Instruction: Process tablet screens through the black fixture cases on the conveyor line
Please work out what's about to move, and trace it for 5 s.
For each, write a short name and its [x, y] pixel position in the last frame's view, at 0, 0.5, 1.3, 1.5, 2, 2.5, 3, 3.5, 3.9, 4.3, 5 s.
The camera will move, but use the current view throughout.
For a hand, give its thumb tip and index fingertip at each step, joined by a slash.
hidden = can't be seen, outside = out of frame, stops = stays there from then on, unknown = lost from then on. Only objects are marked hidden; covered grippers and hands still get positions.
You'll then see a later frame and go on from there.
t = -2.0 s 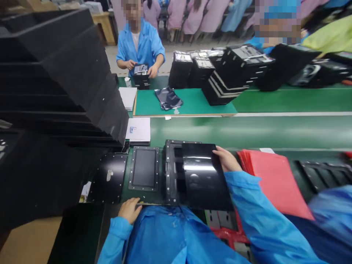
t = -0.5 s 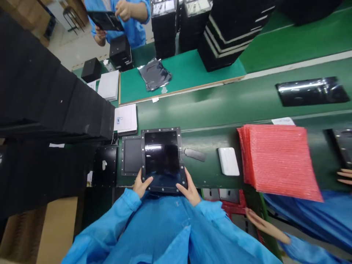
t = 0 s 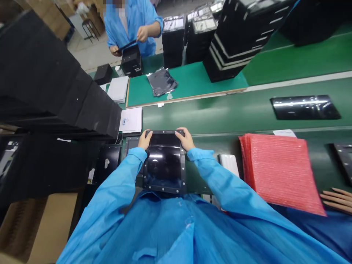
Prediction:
black fixture lid with padded inset: [133, 150] [133, 150] [133, 150] [133, 150] [133, 150] [136, 164] [135, 167] [152, 171] [164, 167] [162, 163] [162, 163]
black studded plate with torn sticker: [108, 164] [108, 164] [108, 164] [108, 164] [108, 164] [108, 164] [108, 164] [108, 164] [108, 164] [106, 169] [124, 175]
left hand: [152, 133]/[151, 132] [158, 198]/[163, 194] unknown
right hand: [174, 135]/[175, 132] [168, 139]/[165, 136] [172, 171]/[180, 163] [176, 182]/[181, 173] [179, 187]/[182, 171] [200, 174]/[192, 167] [188, 178]/[181, 177] [168, 168]/[161, 160] [189, 163]/[188, 160] [199, 173]/[202, 171] [116, 186]/[126, 172]

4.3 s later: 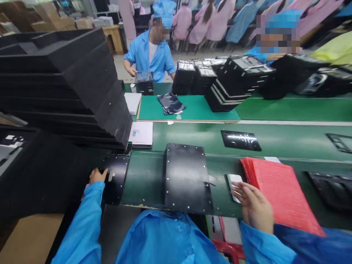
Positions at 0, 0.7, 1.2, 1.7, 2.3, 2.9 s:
black studded plate with torn sticker: [112, 178] [134, 187] [186, 178] [186, 179] [189, 175] hidden
flat metal pry blade: [211, 180] [211, 180] [211, 180] [213, 175] [212, 180] [227, 173]
left hand: [110, 169]/[103, 169] [118, 174]/[122, 177] [174, 163]/[168, 154] [178, 163]/[170, 155] [215, 196]/[204, 169] [174, 175]/[167, 164]
right hand: [242, 186]/[239, 185] [150, 198]/[153, 182] [204, 185]/[204, 171] [212, 176]/[212, 172] [218, 183]/[210, 179] [207, 183]/[206, 168]

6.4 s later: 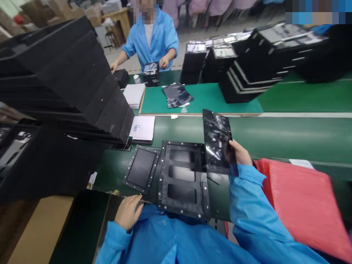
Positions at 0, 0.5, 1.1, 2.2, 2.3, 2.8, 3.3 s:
black fixture lid with padded inset: [142, 169] [142, 169] [142, 169] [142, 169] [142, 169] [142, 169] [149, 174]
glossy black tablet screen: [219, 142] [179, 175] [182, 173] [184, 177] [182, 176] [172, 170] [180, 176]
left hand: [139, 203]/[142, 197] [127, 192]/[131, 187] [165, 195]/[158, 175] [177, 221]/[184, 221] [177, 219]/[184, 220] [136, 172]/[137, 163] [139, 171]/[138, 164]
right hand: [224, 142]/[227, 140] [190, 170]/[192, 162] [200, 206]/[205, 191] [186, 153]/[178, 151] [182, 154]/[175, 153] [167, 180]/[165, 181] [159, 195]/[170, 209]

